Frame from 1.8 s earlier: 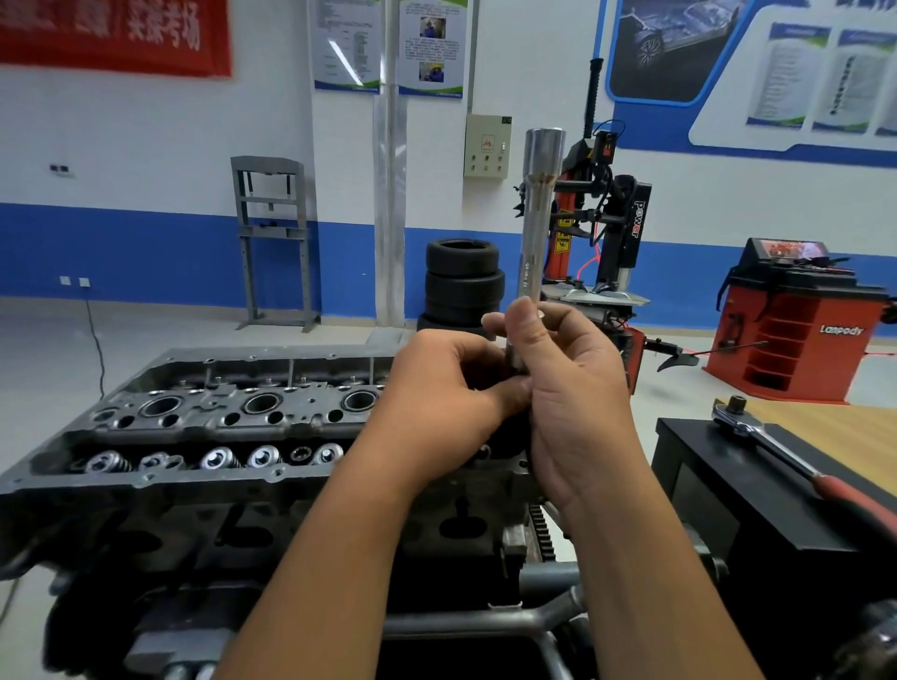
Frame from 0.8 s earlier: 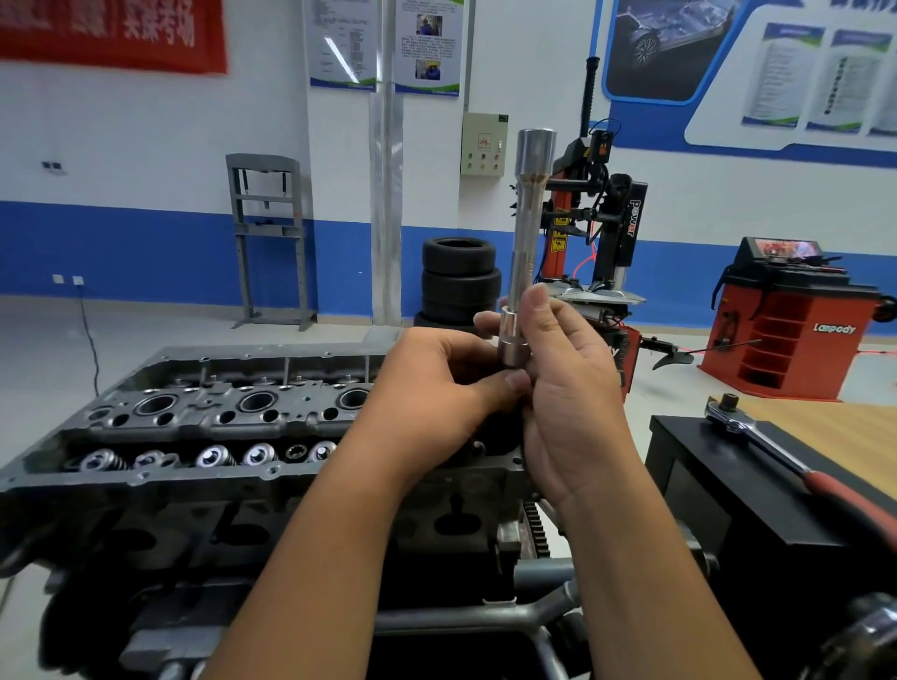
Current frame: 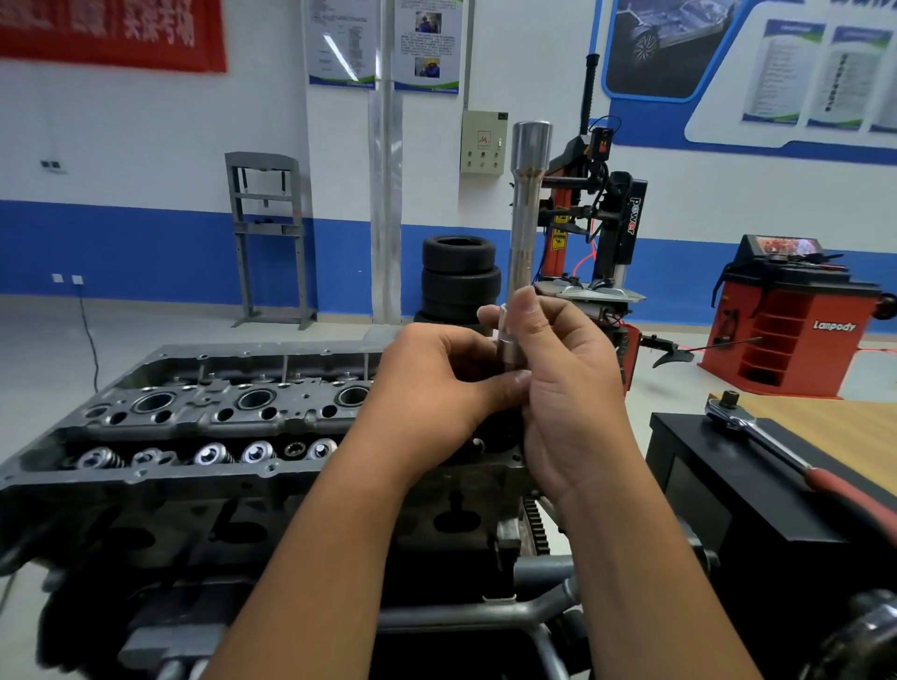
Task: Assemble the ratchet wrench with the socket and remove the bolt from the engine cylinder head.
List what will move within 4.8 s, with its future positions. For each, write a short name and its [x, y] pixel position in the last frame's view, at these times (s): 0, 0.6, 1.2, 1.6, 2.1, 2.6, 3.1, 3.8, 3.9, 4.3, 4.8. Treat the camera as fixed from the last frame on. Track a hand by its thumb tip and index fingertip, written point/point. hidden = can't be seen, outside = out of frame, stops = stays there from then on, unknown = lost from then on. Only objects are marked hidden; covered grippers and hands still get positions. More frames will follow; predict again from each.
chrome socket extension with bit: [521, 255] [524, 256] [524, 256] [518, 255] [538, 260] [504, 266] [529, 266] stops
left hand: [525, 378]/[525, 364] [521, 380]/[527, 361] [509, 370]/[527, 362] [516, 378]/[529, 361] [525, 381]/[522, 367] [518, 375]/[517, 370] [505, 373]/[531, 367] [534, 376]/[537, 381] [529, 384]/[538, 383] [528, 380]/[536, 375] [530, 387]/[541, 373]
right hand: [517, 289]/[496, 310] [531, 282]/[495, 306] [536, 291]/[492, 314] [535, 284]/[493, 319] [523, 290]/[504, 312] [499, 289]/[499, 292] [520, 288]/[518, 289] [516, 300]/[526, 285] [525, 299]/[527, 274] [518, 296]/[520, 283] [509, 292]/[505, 280]

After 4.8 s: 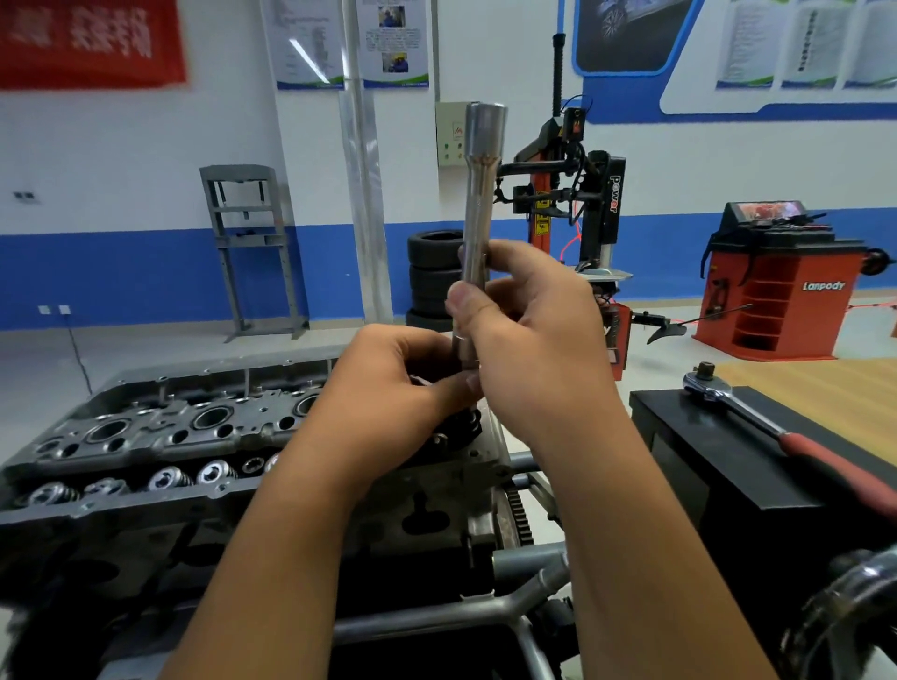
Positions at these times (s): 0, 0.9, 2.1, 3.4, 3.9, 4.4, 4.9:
left hand: [485, 380]/[495, 364] [480, 380]/[489, 369] [487, 346]/[485, 335] [476, 319]/[479, 296] [494, 336]/[486, 336] [489, 338]/[486, 324] [496, 343]/[481, 337]
right hand: [451, 285]/[445, 273] [489, 219]/[438, 260] [438, 162]/[445, 162] [400, 199]/[470, 205] [434, 244]/[416, 234] [477, 265]/[462, 206] [426, 268]/[507, 218]

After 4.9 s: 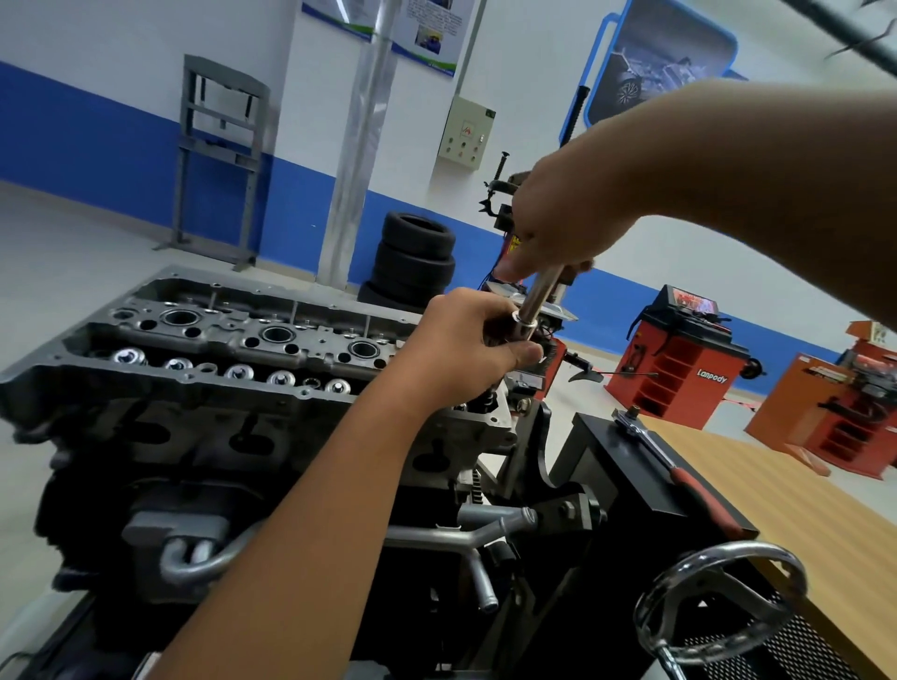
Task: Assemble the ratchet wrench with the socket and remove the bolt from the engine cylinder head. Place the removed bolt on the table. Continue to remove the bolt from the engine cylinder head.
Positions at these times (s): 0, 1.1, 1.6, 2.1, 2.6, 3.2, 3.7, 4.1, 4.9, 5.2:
chrome socket extension with bit: [544, 285] [544, 295] [529, 273] [592, 203] [810, 364] outside outside outside [765, 496] [492, 242]
long dark cylinder head bolt: hidden hidden hidden [509, 362] [657, 398] outside outside outside hidden hidden
left hand: [534, 348]/[521, 340] [475, 344]/[480, 339] [420, 302]/[425, 319] [521, 388]/[498, 382] [635, 397]/[625, 418] outside outside outside [756, 570]/[751, 536] [499, 289]/[507, 292]
right hand: [509, 282]/[577, 269] [568, 218]/[538, 266] [532, 232]/[508, 297] [613, 162]/[570, 237] [893, 335]/[807, 356] outside outside outside [730, 491]/[715, 515] [677, 311]/[635, 347]

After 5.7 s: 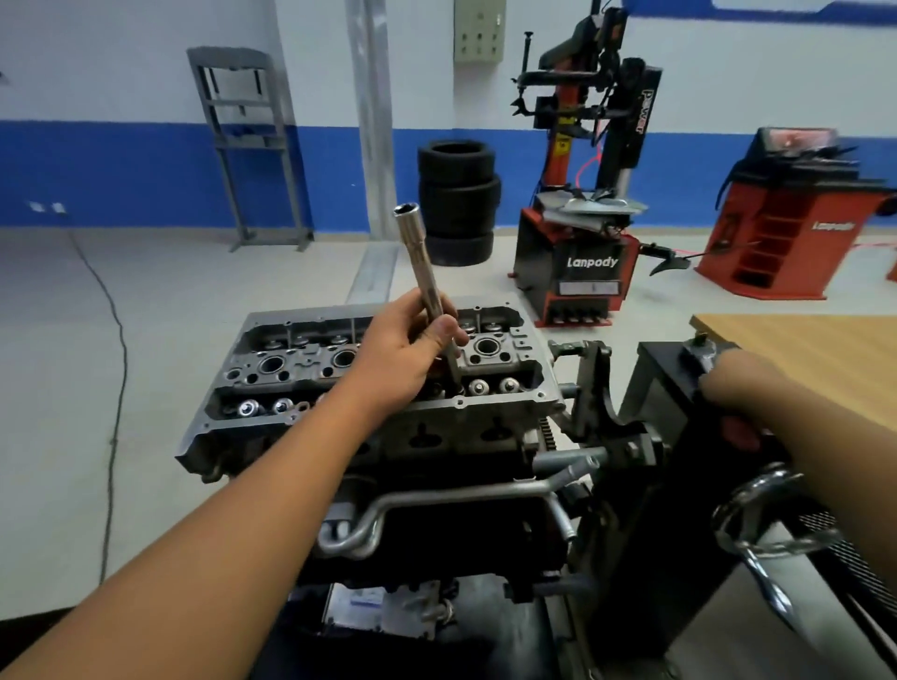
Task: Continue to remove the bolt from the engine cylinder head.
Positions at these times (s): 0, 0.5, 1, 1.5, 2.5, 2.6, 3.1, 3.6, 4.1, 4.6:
chrome socket extension with bit: [432, 297] [457, 302] [462, 307] [466, 312] [453, 302] [459, 301] [463, 295] [459, 302] [462, 240] [466, 231]
red-handled ratchet wrench: [729, 393] [572, 296] [588, 227] [651, 206] [629, 193] [637, 197] [639, 225] [644, 222] [633, 214] [626, 207]
left hand: [448, 314]/[453, 317] [480, 323]/[478, 323] [479, 323]/[485, 317] [484, 321]/[484, 324] [497, 253]/[481, 300] [505, 250]/[479, 308] [519, 227]/[511, 249] [523, 238]/[529, 243] [517, 234]/[519, 220] [516, 227]/[521, 210]
right hand: [711, 384]/[717, 391] [583, 180]/[557, 214] [504, 185]/[512, 161] [519, 198]/[509, 176] [376, 208]/[469, 203] [393, 210]/[480, 198] [591, 265]/[659, 242] [617, 225]/[687, 230] [633, 227]/[685, 233] [661, 226]/[688, 235]

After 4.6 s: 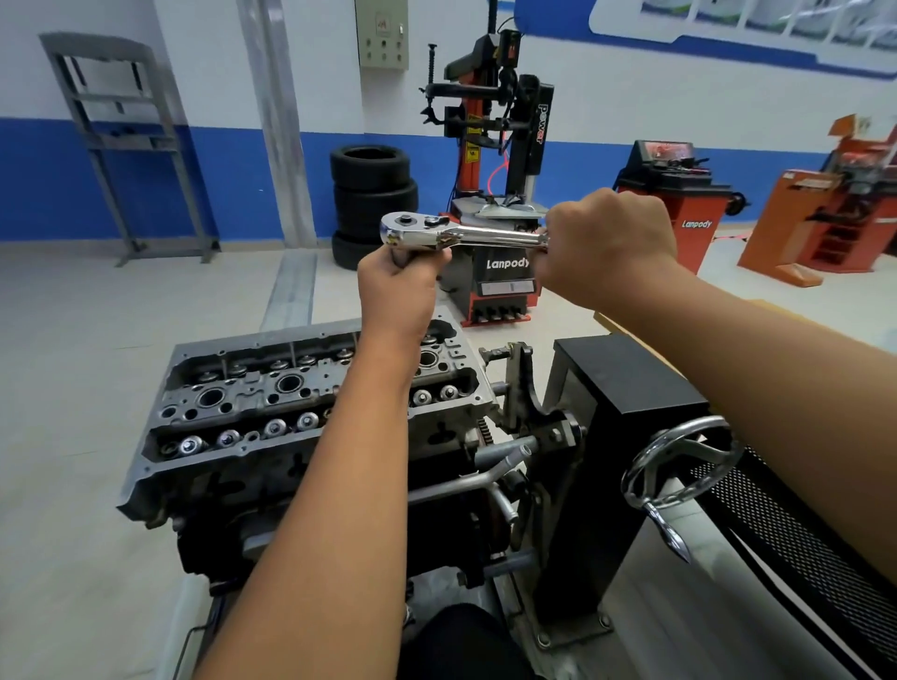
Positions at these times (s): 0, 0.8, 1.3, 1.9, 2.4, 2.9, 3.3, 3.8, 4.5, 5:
chrome socket extension with bit: [401, 261] [399, 259] [396, 258] [393, 259] [386, 260] [367, 263] [382, 309] [411, 274] [415, 274] [406, 338]
red-handled ratchet wrench: [533, 240] [520, 222] [501, 210] [461, 201] [417, 191] [338, 199] [509, 231] [431, 204] [495, 212] [519, 219]
left hand: [444, 255]/[448, 242] [440, 250]/[445, 248] [431, 254]/[428, 261] [422, 251]/[406, 284] [416, 253]/[391, 279] [399, 253]/[381, 282] [408, 257]/[399, 280] [441, 270]/[433, 296] [444, 275]/[449, 299] [436, 286]/[433, 303]
right hand: [561, 251]/[581, 260] [515, 216]/[552, 232] [497, 202]/[525, 215] [455, 174]/[474, 191] [407, 162]/[415, 174] [335, 193]/[333, 195] [494, 230]/[519, 232] [419, 200]/[432, 215] [483, 223]/[478, 229] [505, 233]/[494, 238]

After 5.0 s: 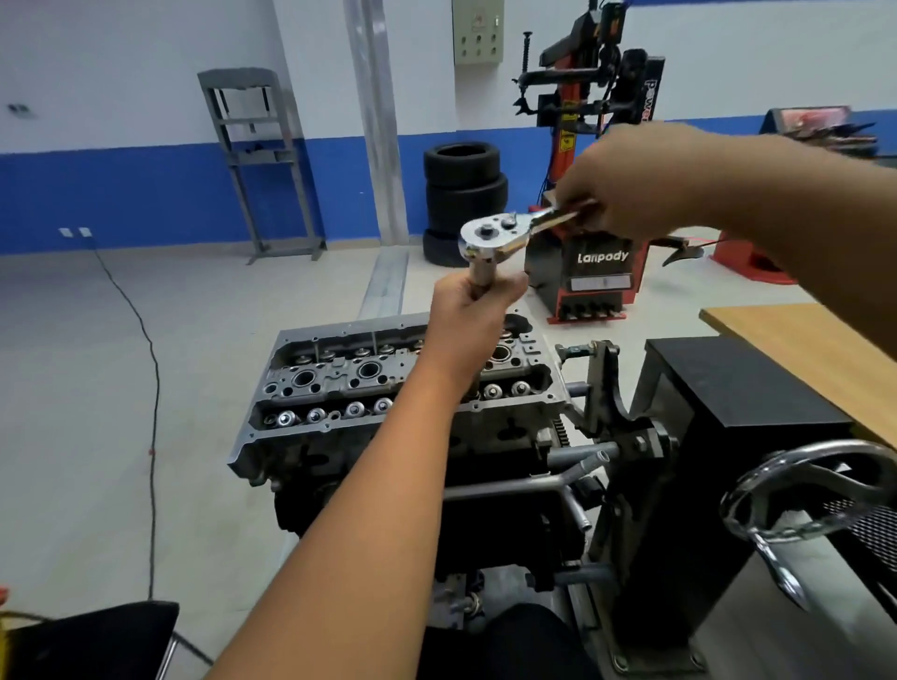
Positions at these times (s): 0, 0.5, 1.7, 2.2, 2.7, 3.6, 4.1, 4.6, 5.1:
chrome socket extension with bit: [476, 329] [472, 329] [465, 310] [462, 314] [452, 308] [455, 300] [472, 301] stops
red-handled ratchet wrench: [603, 205] [616, 245] [582, 181] [499, 295] [528, 346] stops
left hand: [510, 277]/[505, 295] [513, 273]/[504, 301] [493, 259]/[478, 291] [465, 319]/[482, 310] [470, 313]/[468, 314] [461, 330]/[471, 315] [475, 334]/[483, 316] [475, 337]/[472, 319] [469, 333]/[467, 321]
right hand: [586, 220]/[573, 226] [587, 270]/[568, 261] [499, 188]/[461, 160] [462, 307]/[438, 296] [479, 276]/[471, 283] [457, 297]/[437, 312] [473, 291]/[453, 309] [469, 298]/[451, 307] [467, 301]/[459, 305]

